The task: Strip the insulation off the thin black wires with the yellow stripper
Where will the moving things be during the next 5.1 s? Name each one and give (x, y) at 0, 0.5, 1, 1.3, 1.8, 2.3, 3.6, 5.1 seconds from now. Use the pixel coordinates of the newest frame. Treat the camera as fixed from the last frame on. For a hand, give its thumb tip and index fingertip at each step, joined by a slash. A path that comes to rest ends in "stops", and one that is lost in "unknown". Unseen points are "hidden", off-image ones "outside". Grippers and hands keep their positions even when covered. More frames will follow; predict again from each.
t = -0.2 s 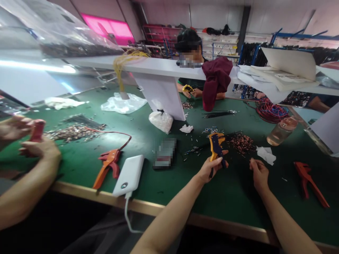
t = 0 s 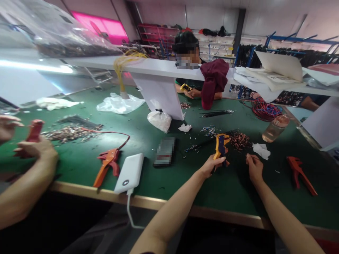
yellow and navy wire stripper: (221, 146) (215, 143) (210, 140) (212, 143) (222, 151) (215, 145) (199, 139) (213, 143)
small bunch of thin black wires: (262, 164) (261, 162) (263, 162) (276, 155) (245, 174) (226, 170) (211, 160) hidden
white tissue sheet: (261, 150) (261, 150) (261, 150) (261, 150) (261, 150) (258, 150) (206, 170) (268, 158)
left hand: (225, 158)/(227, 153) (221, 152)/(222, 149) (216, 150)/(217, 146) (217, 154)/(220, 150) (223, 166)/(230, 160) (218, 157)/(223, 154) (197, 157)/(209, 151) (214, 157)/(221, 153)
right hand: (247, 153)/(246, 159) (246, 155)/(245, 160) (247, 154)/(246, 159) (265, 145)/(261, 149) (233, 161)/(230, 161) (263, 148)/(261, 148) (213, 165)/(212, 165) (265, 158)/(262, 153)

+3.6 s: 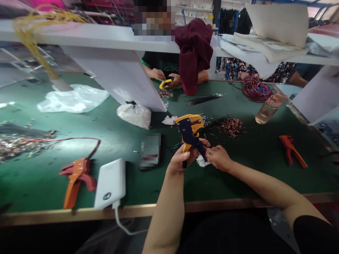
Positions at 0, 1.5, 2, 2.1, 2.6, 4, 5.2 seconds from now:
yellow and navy wire stripper: (189, 132) (206, 133) (209, 135) (211, 136) (217, 140) (227, 146) (221, 145)
small bunch of thin black wires: (207, 154) hidden (226, 168) (225, 166) (241, 153) (258, 163) (261, 161)
white tissue sheet: (202, 161) (263, 140) (263, 148) stops
left hand: (189, 154)/(203, 143) (209, 149)/(216, 143) (214, 150)/(220, 143) (215, 151)/(221, 143) (223, 156)/(229, 148) (232, 168)/(234, 157) (230, 160)/(228, 157)
right hand: (209, 154)/(208, 155) (261, 141)/(258, 136) (223, 165)/(221, 155) (224, 165)/(221, 157) (236, 152)/(231, 148) (243, 154)/(237, 151) (247, 152)/(239, 150)

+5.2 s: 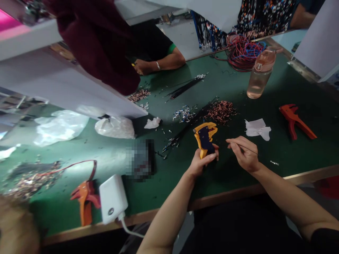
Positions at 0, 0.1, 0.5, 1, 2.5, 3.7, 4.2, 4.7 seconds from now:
yellow and navy wire stripper: (204, 139) (203, 138) (212, 143) (214, 143) (197, 139) (200, 138) (206, 142) (216, 144)
small bunch of thin black wires: (251, 150) (252, 147) (249, 134) (248, 132) (245, 138) (234, 156) (225, 143) (229, 144)
left hand: (216, 155)/(217, 149) (212, 157)/(217, 146) (212, 166)/(224, 152) (214, 166)/(225, 155) (207, 158)/(213, 145) (206, 158)/(217, 143) (209, 163)/(221, 152) (216, 168)/(226, 158)
right hand: (232, 143)/(223, 143) (234, 140)/(225, 141) (239, 130)/(232, 135) (235, 130)/(229, 136) (230, 134)/(229, 144) (221, 149)/(216, 147) (224, 141)/(222, 144) (222, 145)/(225, 149)

